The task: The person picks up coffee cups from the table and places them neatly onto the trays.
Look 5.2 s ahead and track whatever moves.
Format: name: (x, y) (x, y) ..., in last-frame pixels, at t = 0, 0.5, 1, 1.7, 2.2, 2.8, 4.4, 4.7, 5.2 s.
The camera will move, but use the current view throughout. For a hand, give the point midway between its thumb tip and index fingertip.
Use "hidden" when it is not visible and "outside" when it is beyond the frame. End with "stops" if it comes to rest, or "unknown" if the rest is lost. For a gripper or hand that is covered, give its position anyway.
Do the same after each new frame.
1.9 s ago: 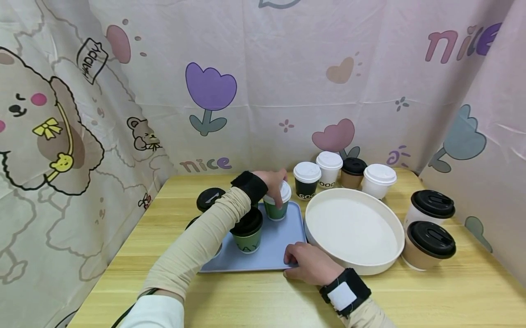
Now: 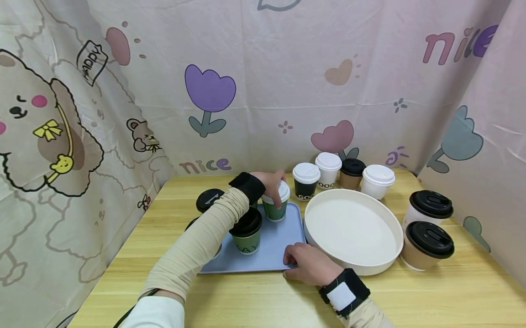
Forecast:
left hand: (278, 194) (278, 194) (278, 194) (278, 193) (282, 191) (291, 181) (310, 179) stops

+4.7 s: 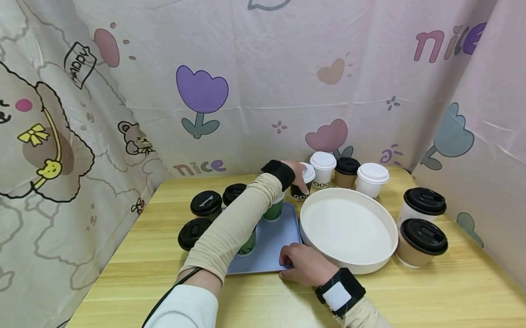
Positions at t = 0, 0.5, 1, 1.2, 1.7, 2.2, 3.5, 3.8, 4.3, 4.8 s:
navy paper cup with white lid: (302, 182) (301, 184) (302, 186) (302, 187) (302, 187) (302, 188) (301, 182) (300, 176) (297, 173) (301, 171)
left hand: (303, 179) (302, 180) (302, 182) (302, 184) (300, 186) (299, 182) (299, 179) (297, 173) (294, 168) (296, 166)

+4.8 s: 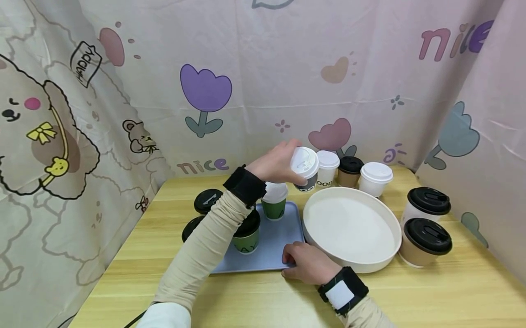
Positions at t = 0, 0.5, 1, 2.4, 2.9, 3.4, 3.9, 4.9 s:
navy paper cup with white lid: (304, 169) (298, 184) (292, 205) (279, 222) (278, 225) (282, 225) stops
left hand: (299, 164) (293, 180) (288, 200) (274, 216) (274, 221) (278, 220) (280, 225) (282, 218)

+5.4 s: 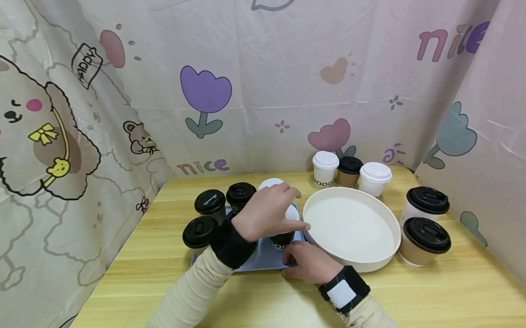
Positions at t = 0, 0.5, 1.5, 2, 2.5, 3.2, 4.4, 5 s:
brown paper cup with black lid: (422, 242) (422, 242) (422, 242) (416, 239) (426, 220) (355, 200) (326, 203) (324, 203)
left hand: (299, 214) (330, 252) (337, 265) stops
right hand: (280, 271) (323, 245) (409, 212) (410, 223) (422, 200) (349, 191) (315, 195) (312, 193)

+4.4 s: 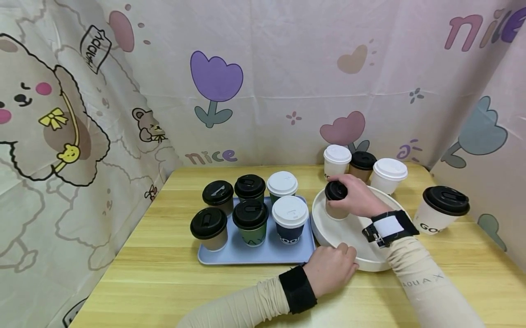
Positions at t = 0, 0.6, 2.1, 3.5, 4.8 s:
white paper cup with black lid: (439, 210) (439, 210) (439, 210) (435, 211) (420, 192)
right hand: (326, 191) (323, 189) (380, 170) (437, 193) (420, 179)

